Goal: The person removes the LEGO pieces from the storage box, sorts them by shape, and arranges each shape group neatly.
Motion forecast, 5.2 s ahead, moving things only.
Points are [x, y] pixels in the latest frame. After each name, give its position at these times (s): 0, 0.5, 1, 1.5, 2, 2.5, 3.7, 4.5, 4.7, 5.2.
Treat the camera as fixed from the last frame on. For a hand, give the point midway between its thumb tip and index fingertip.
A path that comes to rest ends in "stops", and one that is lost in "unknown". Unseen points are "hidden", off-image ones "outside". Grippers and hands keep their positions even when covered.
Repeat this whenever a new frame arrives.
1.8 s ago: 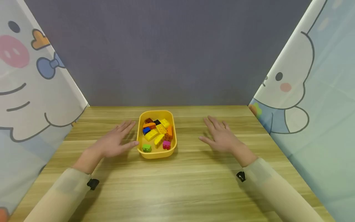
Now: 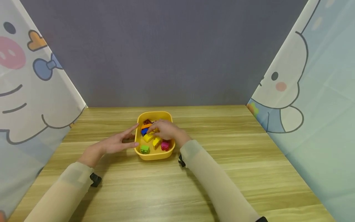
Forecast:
yellow rectangular LEGO brick: [149, 137] [149, 139] [149, 138] [153, 130] [155, 122] [175, 116] [188, 122] [183, 128] stops
right hand: [147, 135] [145, 138] [144, 139] [146, 132] [148, 123] [170, 117] [187, 123] [182, 128] stops

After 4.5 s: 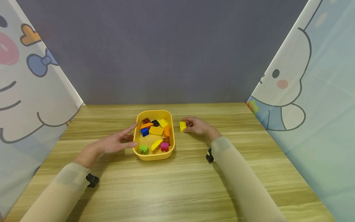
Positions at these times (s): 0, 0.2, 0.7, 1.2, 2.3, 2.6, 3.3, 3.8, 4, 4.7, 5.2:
yellow rectangular LEGO brick: [156, 146] [156, 146] [156, 146] [156, 146] [156, 146] [156, 146] [156, 142] [155, 140] [155, 139] [157, 134] [167, 127]
right hand: [182, 126] [181, 126] [181, 126] [182, 123] [151, 143] [152, 149] [150, 145] [151, 142] [150, 140] [150, 136] [159, 130]

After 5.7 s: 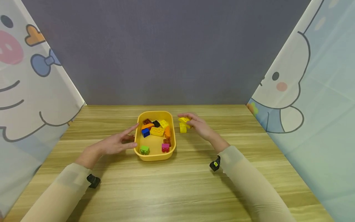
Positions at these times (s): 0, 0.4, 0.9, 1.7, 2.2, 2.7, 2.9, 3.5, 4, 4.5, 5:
yellow rectangular LEGO brick: [184, 120] [196, 119] [196, 122] [193, 127] stops
right hand: [181, 119] [193, 118] [195, 121] [191, 127] [191, 126] [191, 126] [191, 122] [165, 122] [151, 125] [151, 132] [151, 135]

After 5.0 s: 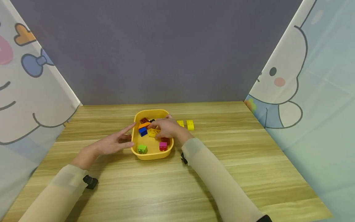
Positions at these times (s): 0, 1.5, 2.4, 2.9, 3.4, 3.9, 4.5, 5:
yellow rectangular LEGO brick: [153, 133] [152, 127] [172, 112] [194, 115] [200, 119] [201, 123] stops
right hand: [148, 135] [149, 128] [170, 113] [194, 116] [201, 120] [201, 123] stops

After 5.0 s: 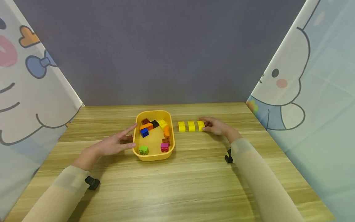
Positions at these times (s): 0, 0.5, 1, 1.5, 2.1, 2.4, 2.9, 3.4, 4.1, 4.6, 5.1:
orange curved LEGO brick: [146, 126] [146, 126] [146, 126] [146, 126] [146, 126] [145, 126] [147, 130] [146, 134] [148, 131] [148, 128] [148, 125]
right hand: [201, 124] [201, 116] [179, 115] [150, 117] [143, 128] [145, 129] [142, 132] [144, 134] [143, 134] [142, 132] [144, 127]

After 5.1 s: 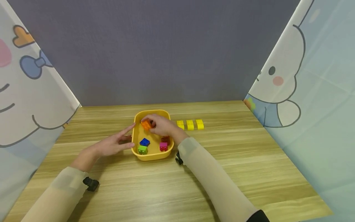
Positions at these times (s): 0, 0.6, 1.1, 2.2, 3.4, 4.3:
orange curved LEGO brick: [146, 125] [154, 115] [194, 112] [210, 123] [209, 124] hidden
right hand: [142, 127] [150, 117] [193, 113] [212, 122] [210, 123] [187, 117]

